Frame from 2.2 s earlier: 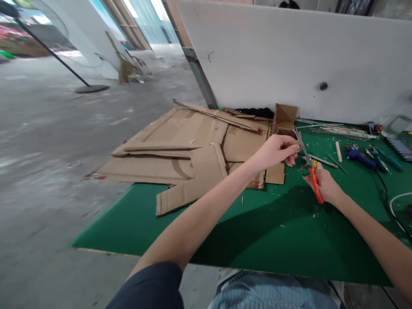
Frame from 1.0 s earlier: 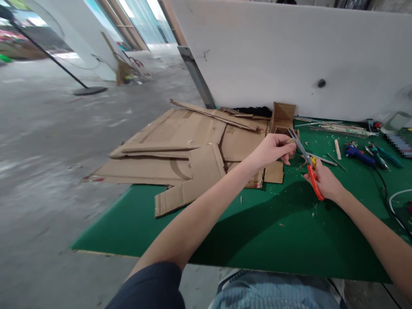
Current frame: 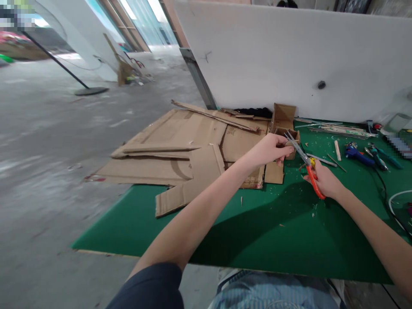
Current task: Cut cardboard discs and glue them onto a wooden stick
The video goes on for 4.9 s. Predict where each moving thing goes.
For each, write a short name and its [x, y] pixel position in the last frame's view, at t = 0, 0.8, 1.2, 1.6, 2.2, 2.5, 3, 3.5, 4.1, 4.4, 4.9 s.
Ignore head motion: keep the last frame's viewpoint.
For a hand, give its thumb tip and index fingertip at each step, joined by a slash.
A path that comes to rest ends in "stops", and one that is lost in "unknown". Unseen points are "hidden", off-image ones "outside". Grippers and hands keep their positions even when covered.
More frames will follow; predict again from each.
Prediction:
left hand: [294, 150]/[291, 156] [294, 148]/[292, 156] [297, 143]/[292, 152] [296, 148]/[290, 156] [297, 145]/[297, 147] [299, 146]/[298, 148] [300, 145]/[298, 148] [300, 144]/[298, 147] [298, 144]/[297, 144] [299, 145]/[297, 147] [299, 145]/[293, 150]
right hand: [304, 176]/[309, 170] [304, 176]/[310, 170] [304, 174]/[305, 163] [304, 175]/[306, 166] [306, 175]/[309, 166] [309, 174]/[314, 167] [307, 172]/[315, 167] [307, 170]/[315, 166] [308, 170]/[316, 165] [308, 169]/[317, 165] [306, 172]/[314, 168]

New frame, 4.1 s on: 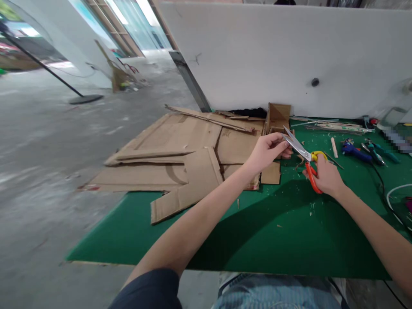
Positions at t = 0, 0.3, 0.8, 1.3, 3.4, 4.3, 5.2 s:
left hand: [292, 143]/[291, 143] [293, 144]/[292, 146] [293, 144]/[288, 149] [287, 145]/[286, 150] [293, 142]/[287, 149] [290, 143]/[285, 150] [288, 144]/[283, 150]

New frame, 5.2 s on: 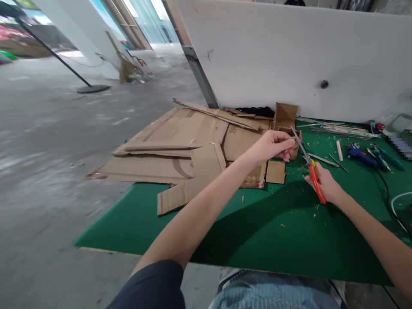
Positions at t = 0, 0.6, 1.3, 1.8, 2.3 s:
orange and yellow handled scissors: [310, 166] [310, 166] [319, 159] [315, 163] [330, 154]
left hand: [297, 144]/[292, 150] [296, 145]/[290, 152] [295, 142]/[289, 141] [300, 142]/[295, 137] [300, 145]/[300, 132]
right hand: [303, 177]/[311, 175] [303, 180]/[310, 176] [311, 169]/[312, 170] [307, 177]/[315, 169] [322, 158]/[315, 163]

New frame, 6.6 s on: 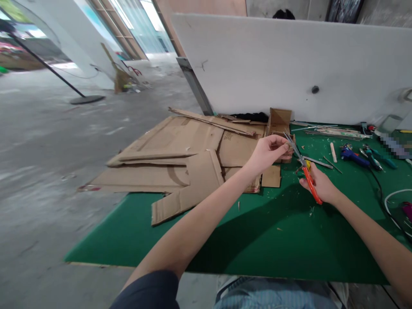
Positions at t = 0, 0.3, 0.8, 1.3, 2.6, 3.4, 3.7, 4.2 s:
orange and yellow handled scissors: [305, 167] [305, 167] [305, 166] [305, 166] [315, 159] [307, 164] [305, 166] [304, 166]
right hand: [299, 180]/[302, 170] [300, 178]/[304, 172] [299, 178]/[306, 173] [300, 178]/[304, 173] [307, 167]/[307, 170] unknown

